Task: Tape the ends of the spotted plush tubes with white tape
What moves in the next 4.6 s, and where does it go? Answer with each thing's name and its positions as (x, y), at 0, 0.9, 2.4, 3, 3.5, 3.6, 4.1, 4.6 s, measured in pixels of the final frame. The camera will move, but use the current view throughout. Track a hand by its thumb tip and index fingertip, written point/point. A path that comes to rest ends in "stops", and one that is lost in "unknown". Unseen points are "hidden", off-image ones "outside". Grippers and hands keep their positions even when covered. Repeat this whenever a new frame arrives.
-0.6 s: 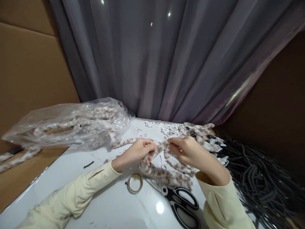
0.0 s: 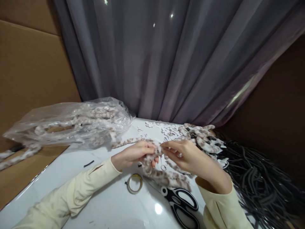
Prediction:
spotted plush tube: (150, 168) (154, 167) (160, 171) (157, 174) (134, 150) (133, 149) (134, 153) (138, 162)
white tape roll: (135, 183) (135, 183) (135, 183) (135, 183) (135, 181) (133, 182) (133, 170) (144, 154)
left hand: (162, 152)/(158, 159) (162, 156)/(158, 161) (162, 166)/(160, 171) (160, 162)/(155, 173) (144, 134)/(141, 143) (141, 129)/(137, 138) (147, 132)/(146, 140) (152, 134)/(148, 145)
right hand: (165, 150)/(161, 152) (162, 158)/(153, 141) (166, 162)/(169, 167) (168, 162)/(166, 164) (140, 188)/(141, 183) (133, 198)/(137, 185) (139, 175)/(138, 180) (147, 160)/(153, 162)

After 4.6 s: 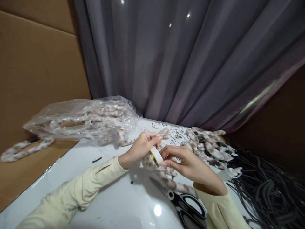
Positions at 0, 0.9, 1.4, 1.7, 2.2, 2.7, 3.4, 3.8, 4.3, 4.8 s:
spotted plush tube: (149, 163) (160, 171) (156, 168) (160, 171) (149, 170) (148, 174) (151, 175) (152, 174) stops
left hand: (164, 136)/(158, 148) (163, 142)/(169, 140) (161, 139)/(160, 147) (162, 142)/(163, 149) (166, 140)/(160, 148) (165, 146)/(167, 148) (170, 144)/(163, 152) unknown
right hand: (160, 163)/(164, 165) (172, 164)/(162, 167) (169, 158)/(164, 161) (166, 160)/(161, 165) (166, 159)/(158, 161) (154, 164)/(153, 165) (158, 152)/(164, 171) (159, 156)/(165, 171) (159, 155)/(161, 150) (163, 156)/(154, 153)

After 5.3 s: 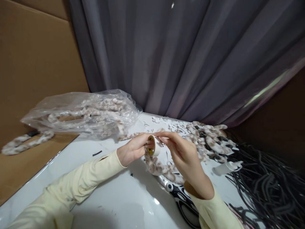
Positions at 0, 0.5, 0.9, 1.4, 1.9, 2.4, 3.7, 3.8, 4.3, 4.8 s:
spotted plush tube: (152, 167) (151, 168) (153, 171) (152, 169) (153, 171) (152, 169) (172, 175) (176, 175) (184, 214) (142, 180)
white tape roll: (153, 146) (154, 147) (156, 153) (154, 149) (157, 155) (154, 149) (154, 175) (152, 182) (141, 204) (165, 193)
left hand: (160, 136)/(153, 138) (160, 138)/(156, 138) (164, 138)/(157, 140) (163, 136)/(158, 141) (166, 137)/(162, 142) (164, 135)/(161, 139) (177, 166)/(164, 165) (182, 174)/(163, 173) (177, 218)/(164, 209) (173, 167)/(167, 176)
right hand: (164, 141)/(157, 137) (160, 144)/(161, 146) (165, 137)/(166, 139) (160, 145)/(162, 148) (168, 137)/(169, 141) (161, 144)/(163, 149) (173, 145)/(171, 142) (176, 147)/(172, 154) (186, 176)/(174, 187) (184, 199)/(181, 210)

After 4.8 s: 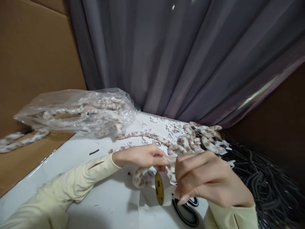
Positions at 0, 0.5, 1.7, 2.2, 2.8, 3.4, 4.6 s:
spotted plush tube: (140, 178) (147, 169) (145, 172) (144, 172) (145, 177) (148, 175) (157, 174)
white tape roll: (163, 189) (167, 165) (162, 155) (160, 156) (162, 161) (163, 160) (167, 162)
left hand: (170, 165)/(165, 173) (163, 144)/(164, 147) (163, 136)/(160, 142) (164, 137)/(160, 143) (164, 142)/(160, 143) (166, 144)/(161, 149) (160, 152)/(157, 157)
right hand: (182, 194)/(178, 204) (174, 157)/(173, 163) (171, 143)/(167, 142) (171, 141)/(165, 145) (165, 139)/(165, 140) (170, 141)/(177, 140) (174, 150)/(159, 146)

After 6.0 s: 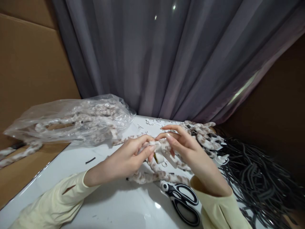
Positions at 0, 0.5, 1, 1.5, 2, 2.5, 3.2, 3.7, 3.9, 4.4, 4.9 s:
spotted plush tube: (142, 177) (142, 178) (151, 177) (156, 178) (146, 180) (140, 181) (152, 178) (166, 170) (150, 181) (140, 181) (143, 180)
white tape roll: (158, 156) (160, 164) (165, 140) (166, 141) (173, 164) (165, 192) (164, 191) (160, 188) (161, 166) (158, 164) (159, 169)
left hand: (157, 146)/(155, 156) (158, 147)/(158, 156) (162, 155)/(162, 163) (160, 159)/(159, 162) (159, 153)/(155, 157) (156, 144)/(152, 146) (160, 156)/(160, 157) (163, 164)/(164, 166) (161, 154)/(159, 159) (159, 146)/(157, 151) (164, 152)/(158, 156)
right hand: (166, 136)/(163, 130) (155, 154)/(155, 158) (166, 134)/(159, 128) (166, 134)/(159, 128) (178, 151)/(163, 148) (168, 185)/(150, 185) (167, 154)/(163, 160) (171, 164)/(168, 173) (168, 157)/(163, 166) (167, 158)/(159, 158) (168, 162)/(165, 168)

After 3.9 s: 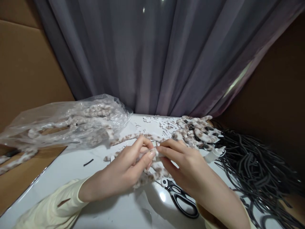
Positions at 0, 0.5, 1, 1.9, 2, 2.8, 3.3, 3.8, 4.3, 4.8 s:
spotted plush tube: (145, 178) (134, 180) (138, 178) (156, 172) (156, 172) (147, 174) (134, 175) (143, 174) (146, 176) (144, 174)
white tape roll: (156, 163) (152, 161) (154, 166) (154, 137) (157, 135) (165, 139) (152, 168) (153, 163) (156, 177) (149, 149)
left hand: (155, 151)/(153, 156) (153, 143)/(152, 148) (157, 148)/(153, 153) (153, 158)/(158, 161) (152, 157)/(156, 161) (149, 150)/(150, 153) (146, 141)/(145, 140) (148, 149)/(153, 147) (150, 153)/(157, 155) (145, 139)/(147, 138)
right hand: (163, 154)/(159, 162) (160, 154)/(154, 154) (163, 158)/(161, 165) (158, 143)/(149, 136) (159, 141)/(151, 134) (173, 162)/(161, 160) (168, 177)/(152, 198) (172, 147)/(161, 145) (156, 157)/(157, 158) (159, 141)/(159, 147)

